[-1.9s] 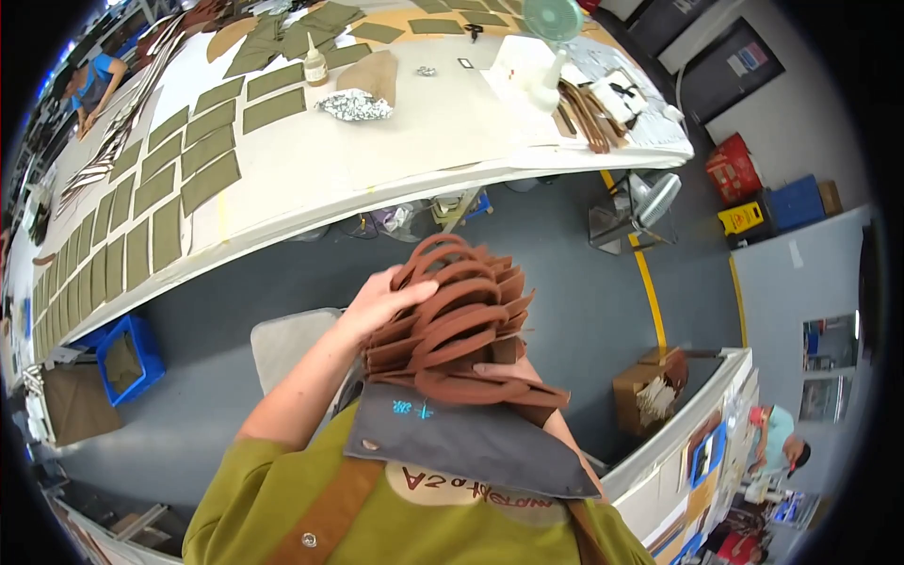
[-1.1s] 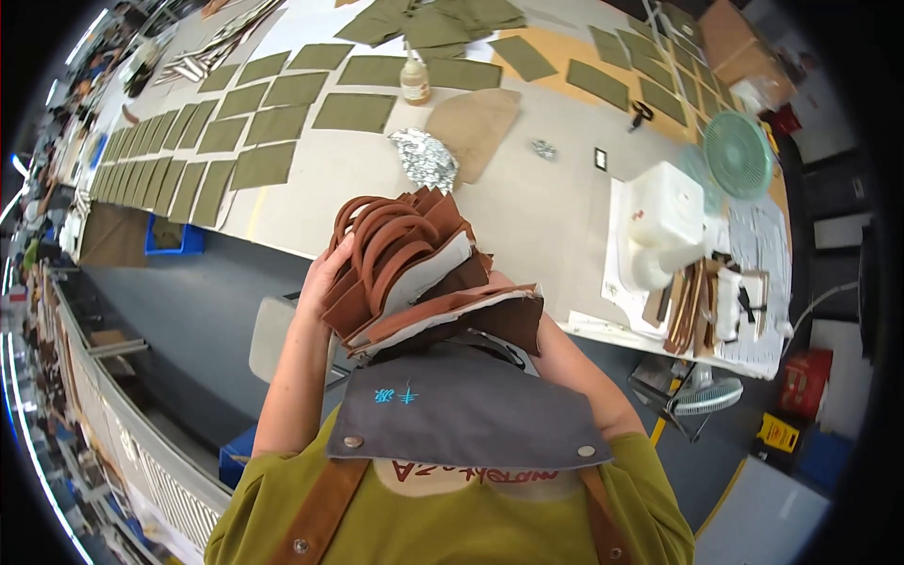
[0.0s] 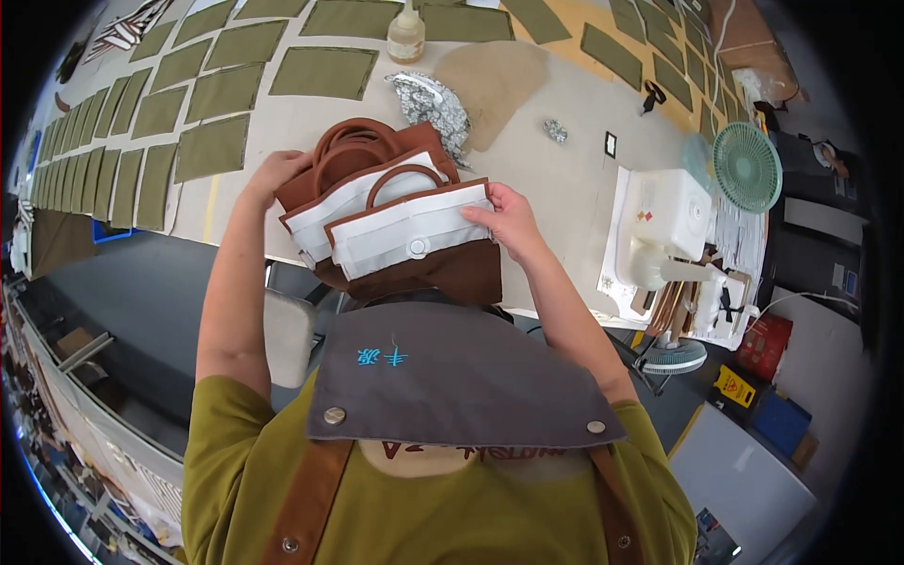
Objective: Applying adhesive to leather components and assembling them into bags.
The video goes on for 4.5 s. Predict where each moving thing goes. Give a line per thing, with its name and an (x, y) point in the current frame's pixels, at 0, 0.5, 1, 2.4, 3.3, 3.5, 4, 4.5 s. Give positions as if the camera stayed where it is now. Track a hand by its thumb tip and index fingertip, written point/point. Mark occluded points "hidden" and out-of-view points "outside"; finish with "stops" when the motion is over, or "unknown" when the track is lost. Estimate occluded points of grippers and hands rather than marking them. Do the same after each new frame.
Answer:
brown leather bag panel with white lining: (415, 240) (437, 233) (444, 236) (465, 239) (471, 243) (487, 243) (495, 247) (500, 247)
left hand: (315, 153)/(319, 165) (444, 232)/(452, 191) (492, 206)/(494, 196) (503, 227)/(496, 224) (503, 194)/(529, 156) (539, 199)/(538, 175) (553, 225)/(547, 205) (557, 228)/(551, 214)
right hand: (464, 211)/(470, 187) (473, 246)/(475, 210) (510, 250)/(506, 234) (522, 251)/(522, 230) (518, 213)/(517, 206) (530, 210)/(525, 209) (558, 227)/(551, 222) (726, 280)/(723, 276)

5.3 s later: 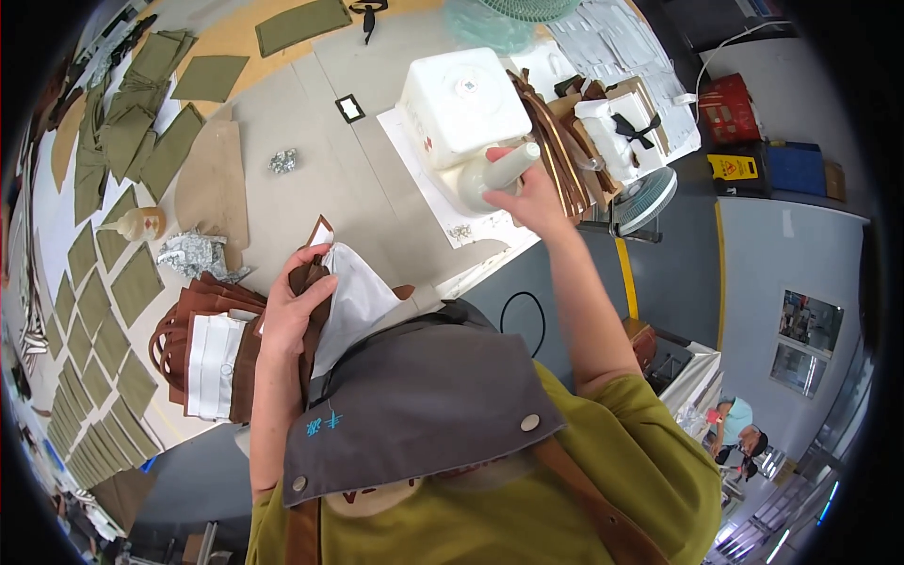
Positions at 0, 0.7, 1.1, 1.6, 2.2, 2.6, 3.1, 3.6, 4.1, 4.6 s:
brown leather bag panel with white lining: (342, 297) (348, 296) (347, 295) (326, 291) (350, 300) (361, 299) (362, 293) (363, 298) (348, 290) (351, 293)
pale funnel-shaped glue pot cover: (493, 177) (583, 171) (513, 71) (499, 63) (482, 77) stops
left hand: (335, 282)/(327, 251) (339, 272)/(333, 247) (341, 278)/(335, 252) (299, 262)/(303, 235) (352, 273)/(339, 238) (367, 276)/(356, 242) (352, 260)/(347, 249) (360, 262)/(345, 247) (351, 254)/(337, 244) (351, 260)/(334, 253)
right hand: (489, 195)/(492, 159) (577, 169)/(591, 143) (497, 70)/(513, 48) (478, 74)/(500, 53) (349, 287)/(365, 243) (366, 248)/(367, 230) (372, 252)/(378, 244) (374, 252)/(376, 249) (510, 214)/(533, 196) (491, 192)/(502, 178)

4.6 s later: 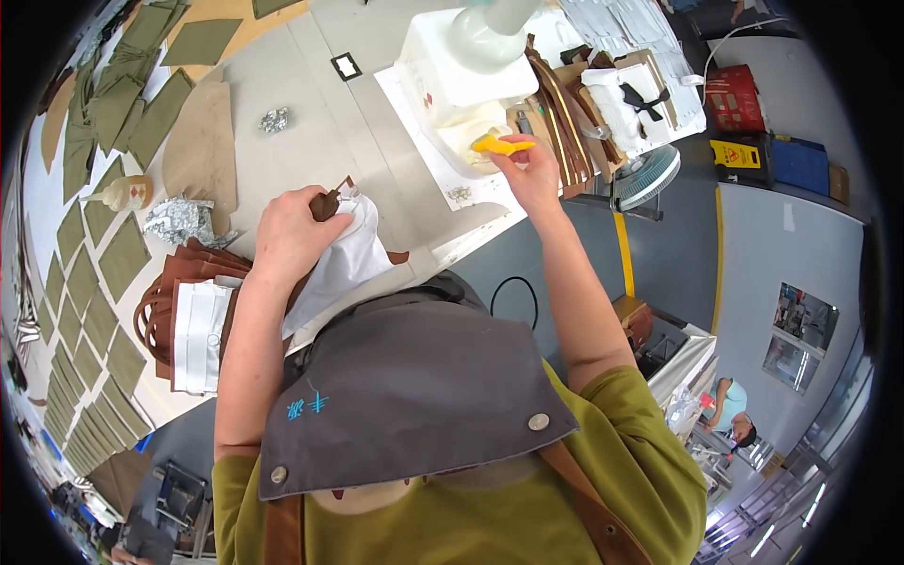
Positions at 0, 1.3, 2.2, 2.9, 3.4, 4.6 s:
yellow glue brush: (508, 147) (533, 158) (533, 168) (521, 178) (387, 207) (361, 198)
left hand: (344, 218)/(326, 212) (344, 216)/(327, 209) (351, 223)/(331, 206) (361, 223)/(343, 209) (364, 228)/(355, 210) (368, 229)/(360, 209)
right hand: (493, 154)/(506, 140) (508, 159)/(511, 154) (514, 162)/(518, 154) (515, 172)/(517, 161) (428, 184)/(431, 167) (398, 187)/(401, 179)

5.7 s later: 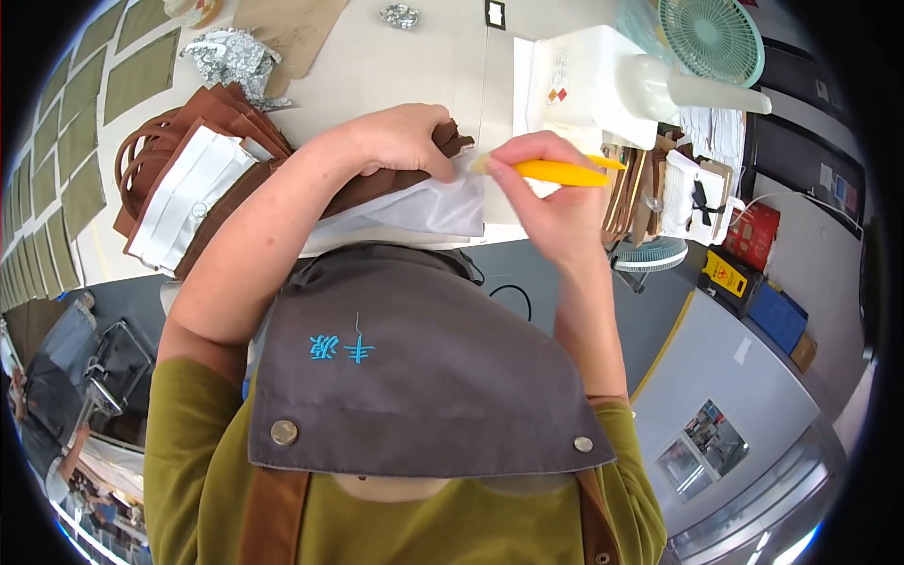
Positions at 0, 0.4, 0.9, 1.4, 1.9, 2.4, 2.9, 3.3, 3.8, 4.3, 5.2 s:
brown leather bag panel with white lining: (414, 196) (416, 198) (414, 189) (391, 90) (358, 111) (376, 106) (387, 118) (419, 143) (421, 104) (392, 112) (411, 148)
yellow glue brush: (544, 171) (521, 174) (580, 154) (686, 152) (418, 157) (457, 131) (502, 110) (446, 31) (578, 89) (507, 63) (514, 89)
left hand: (451, 178)/(445, 152) (449, 180)/(447, 155) (446, 177)/(443, 148) (336, 19)/(350, 16) (304, 36)/(327, 32) (299, 63)/(316, 52) (310, 63)/(319, 68) (407, 99)/(403, 14) (414, 82)/(420, 69) (356, 94)/(371, 75) (434, 119)/(432, 102)
right hand: (508, 161)/(519, 156) (483, 174)/(492, 168) (539, 144)/(549, 137) (659, 148)/(690, 123) (384, 219)/(399, 158) (383, 203)/(406, 137) (462, 141)/(477, 97) (405, 71)/(396, 1) (502, 102)/(561, 69) (458, 92)/(485, 50) (461, 115)/(496, 69)

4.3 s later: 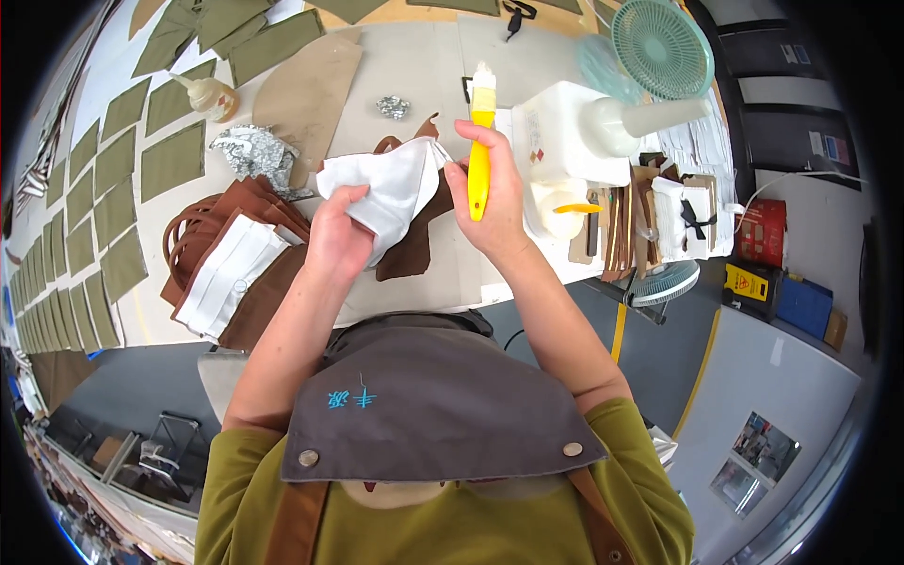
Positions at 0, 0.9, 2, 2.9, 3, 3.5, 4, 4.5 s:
brown leather bag panel with white lining: (395, 198) (415, 228) (428, 230) (435, 238) (433, 237) (437, 242) (439, 250) (441, 253)
yellow glue brush: (480, 141) (490, 162) (585, 218) (605, 249) (598, 248) (578, 217) (572, 229) (566, 244)
left hand: (364, 185)/(375, 166) (430, 200)/(428, 185) (457, 209)/(461, 201) (455, 211)/(460, 202) (455, 211)/(460, 201) (466, 222)/(474, 209) (471, 227)/(480, 212) (473, 229)/(484, 213)
right hand: (446, 174)/(460, 134) (452, 193)/(472, 149) (622, 202)/(586, 203) (592, 239)/(598, 235) (582, 240)/(590, 235) (566, 209)/(567, 205) (529, 223)/(540, 221) (523, 237)/(535, 235)

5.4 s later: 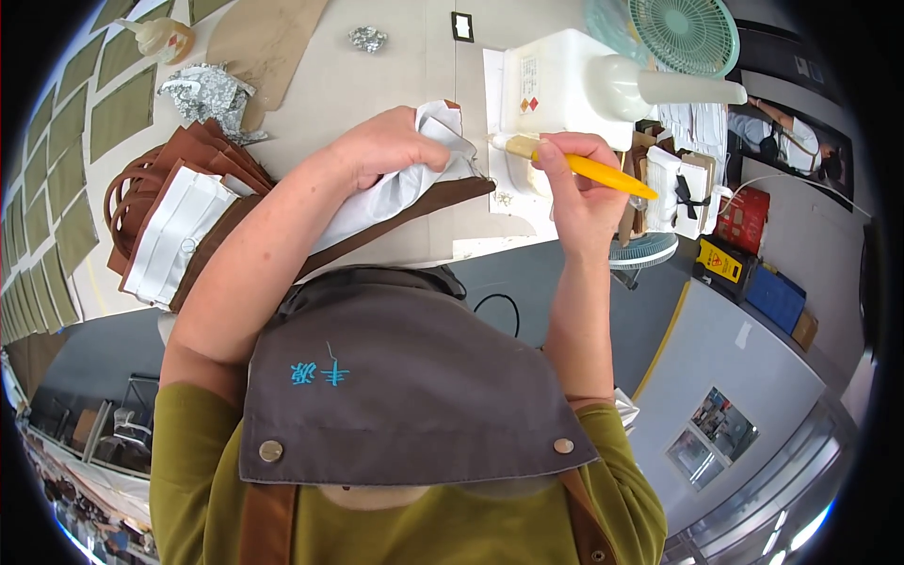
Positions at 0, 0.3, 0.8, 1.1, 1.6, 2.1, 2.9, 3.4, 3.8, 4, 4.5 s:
brown leather bag panel with white lining: (407, 189) (399, 187) (400, 181) (401, 180) (400, 180) (401, 180) (368, 158) (240, 77) (363, 131) (343, 175) (303, 187)
yellow glue brush: (572, 162) (573, 158) (562, 159) (529, 162) (571, 149) (522, 142) (644, 132) (594, 132) (553, 58) (520, 63) (506, 54)
left hand: (440, 167)/(458, 151) (435, 161)/(455, 139) (436, 154)/(446, 137) (438, 156)/(449, 141) (441, 152)/(453, 137) (444, 151)/(454, 139) (395, 116)/(402, 96) (221, 49)/(229, 26) (372, 132)/(415, 104) (345, 140)/(406, 112) (318, 147)/(347, 138)
right hand: (534, 151)/(544, 149) (532, 146)/(543, 145) (523, 146)/(531, 142) (484, 158)/(493, 154) (536, 140)/(549, 135) (477, 141)/(490, 138) (640, 132)/(644, 110) (567, 130)/(573, 105) (519, 108)/(533, 47) (498, 120)/(499, 49) (476, 114)/(488, 41)

